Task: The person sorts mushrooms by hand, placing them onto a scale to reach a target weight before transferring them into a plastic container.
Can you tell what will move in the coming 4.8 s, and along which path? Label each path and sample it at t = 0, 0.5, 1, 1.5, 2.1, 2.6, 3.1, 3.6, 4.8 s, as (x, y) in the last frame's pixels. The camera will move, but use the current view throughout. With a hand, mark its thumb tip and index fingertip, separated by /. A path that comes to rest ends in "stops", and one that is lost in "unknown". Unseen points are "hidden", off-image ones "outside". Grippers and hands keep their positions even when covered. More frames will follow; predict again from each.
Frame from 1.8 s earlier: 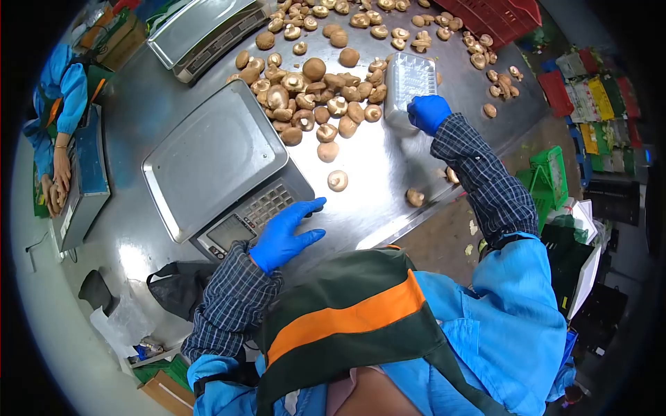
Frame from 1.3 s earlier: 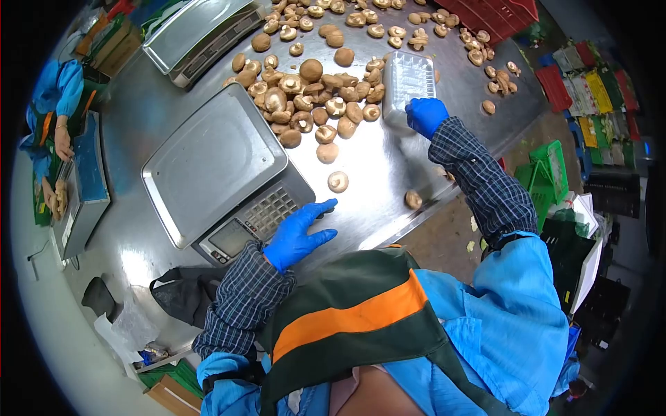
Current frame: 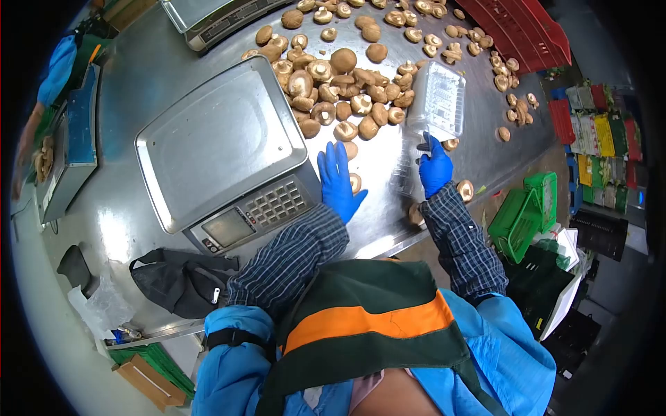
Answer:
clear plastic tray of mushrooms: (406, 175) (351, 106) (369, 111) (276, 141) (216, 157) (198, 158) (215, 156) (224, 153) (219, 158)
brown mushroom with pale stem: hidden hidden hidden hidden (339, 103) (332, 88) (247, 145) (247, 167) (247, 167)
left hand: (367, 190)/(339, 146) (370, 129)/(332, 86) (393, 116)/(388, 82) (304, 190)/(217, 153) (199, 160)/(184, 130) (186, 153)/(182, 122) (190, 138)/(185, 115) (224, 182)/(199, 126) (217, 182)/(179, 139)
right hand: (424, 156)/(426, 135) (363, 79)/(343, 86) (395, 101)/(357, 92) (314, 113)/(277, 113) (352, 107)/(361, 75) (322, 91)/(333, 74) (234, 170)/(238, 120) (244, 184)/(257, 115) (231, 107)/(236, 104)

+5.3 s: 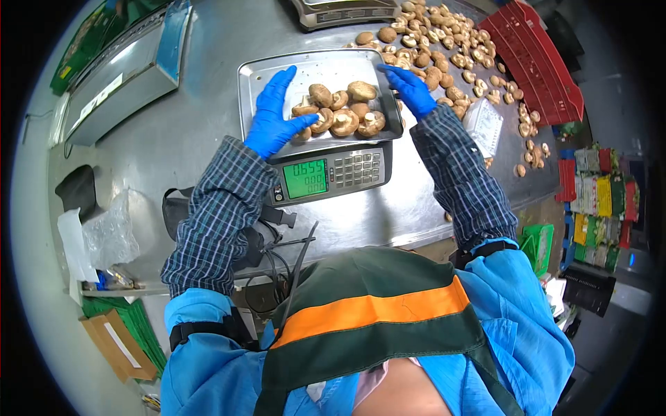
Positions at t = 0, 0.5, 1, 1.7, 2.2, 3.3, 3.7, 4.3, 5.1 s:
large tan mushroom: (361, 90) (361, 90) (361, 90) (356, 96) hidden (347, 84) (347, 84) (347, 84) (344, 74)
brown mushroom: hidden hidden hidden hidden hidden (412, 66) (403, 40) (355, 91) (355, 91)
left hand: (313, 117)/(292, 71) (273, 132)/(252, 95) (289, 125)/(277, 86) (336, 125)/(330, 79) (318, 105)/(315, 83) (320, 107)/(320, 77) (321, 103)/(318, 78) (293, 118)/(285, 89) (308, 135)/(290, 93)
right hand: (387, 74)/(379, 69) (431, 109)/(423, 99) (414, 96)/(407, 84) (360, 97)/(354, 88) (332, 103)/(333, 94) (420, 68)/(421, 59) (406, 48)/(400, 39) (404, 80)/(395, 63) (349, 84)/(331, 65)

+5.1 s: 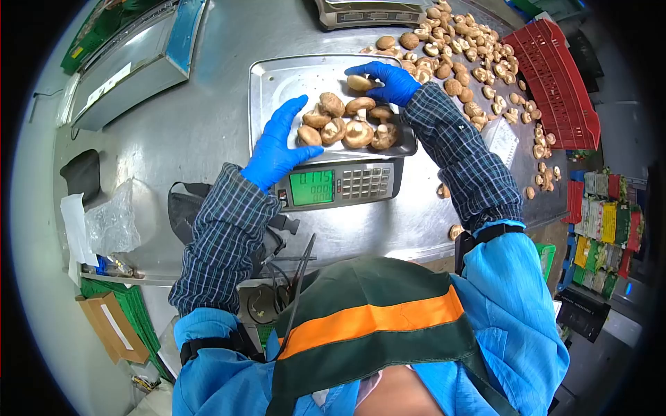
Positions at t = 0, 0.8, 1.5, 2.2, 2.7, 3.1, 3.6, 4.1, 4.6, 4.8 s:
clear plastic tray of mushrooms: (346, 123) (350, 121) (257, 41) (229, 62) stops
stack of clear plastic trays: (499, 142) (499, 142) (499, 142) (499, 142) (499, 142) (503, 149) (505, 150) (514, 153) (526, 183) (528, 183)
brown mushroom with pale stem: (383, 136) (385, 137) (297, 43) (243, 53) hidden hidden hidden hidden hidden hidden
large tan mushroom: (361, 82) (372, 106) (269, 25) (234, 51) hidden hidden hidden hidden hidden hidden
left hand: (318, 148)/(303, 102) (324, 145)/(305, 91) (247, 66)/(229, 23) (217, 79)/(199, 59) (287, 75)/(289, 46) (427, 123)/(438, 101) (452, 148)/(463, 129) (460, 158)/(464, 144) (462, 180)/(464, 169) (453, 186)/(450, 168)
right hand: (366, 93)/(349, 71) (395, 101)/(402, 70) (287, 23)/(289, 12) (265, 39)/(266, 20) (508, 177)/(511, 169) (496, 175)/(497, 173) (495, 175)/(495, 172) (493, 170)/(496, 165) (477, 213)/(481, 211) (495, 184)/(500, 183)

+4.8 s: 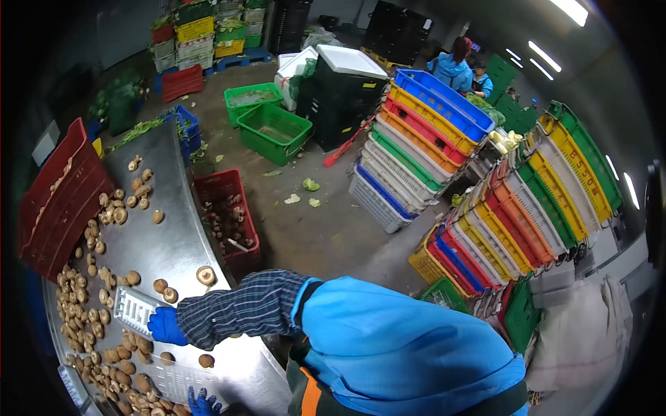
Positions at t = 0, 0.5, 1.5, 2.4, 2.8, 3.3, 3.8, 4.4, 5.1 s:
clear plastic tray of mushrooms: (177, 380) (207, 377) (177, 411) (144, 381) (154, 378) outside outside outside outside
stack of clear plastic trays: (140, 312) (132, 313) (128, 288) (137, 291) stops
left hand: (202, 397)/(189, 390) (204, 393)/(196, 386) (176, 390)/outside (152, 371)/(134, 388) (182, 385)/outside outside outside outside outside
right hand: (167, 337)/(163, 333) (157, 331)/(152, 328) (128, 320)/(117, 312) (137, 369)/(143, 378) (138, 367)/(141, 377) outside outside outside outside

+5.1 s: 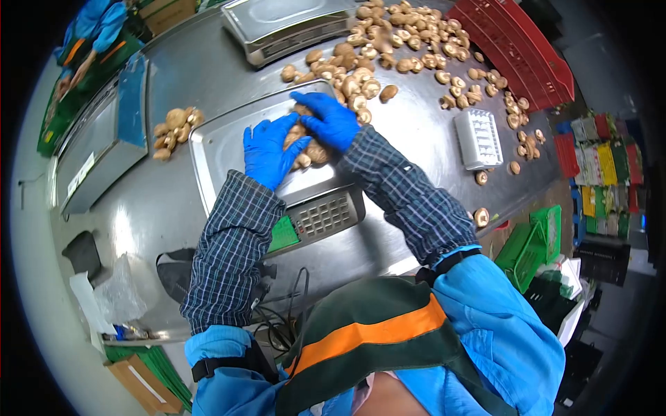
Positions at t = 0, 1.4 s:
clear plastic tray of mushrooms: (307, 137) (293, 140)
left hand: (310, 148)/(294, 118) (255, 150)/(249, 132)
right hand: (302, 121)/(296, 96) (330, 104)/(328, 87)

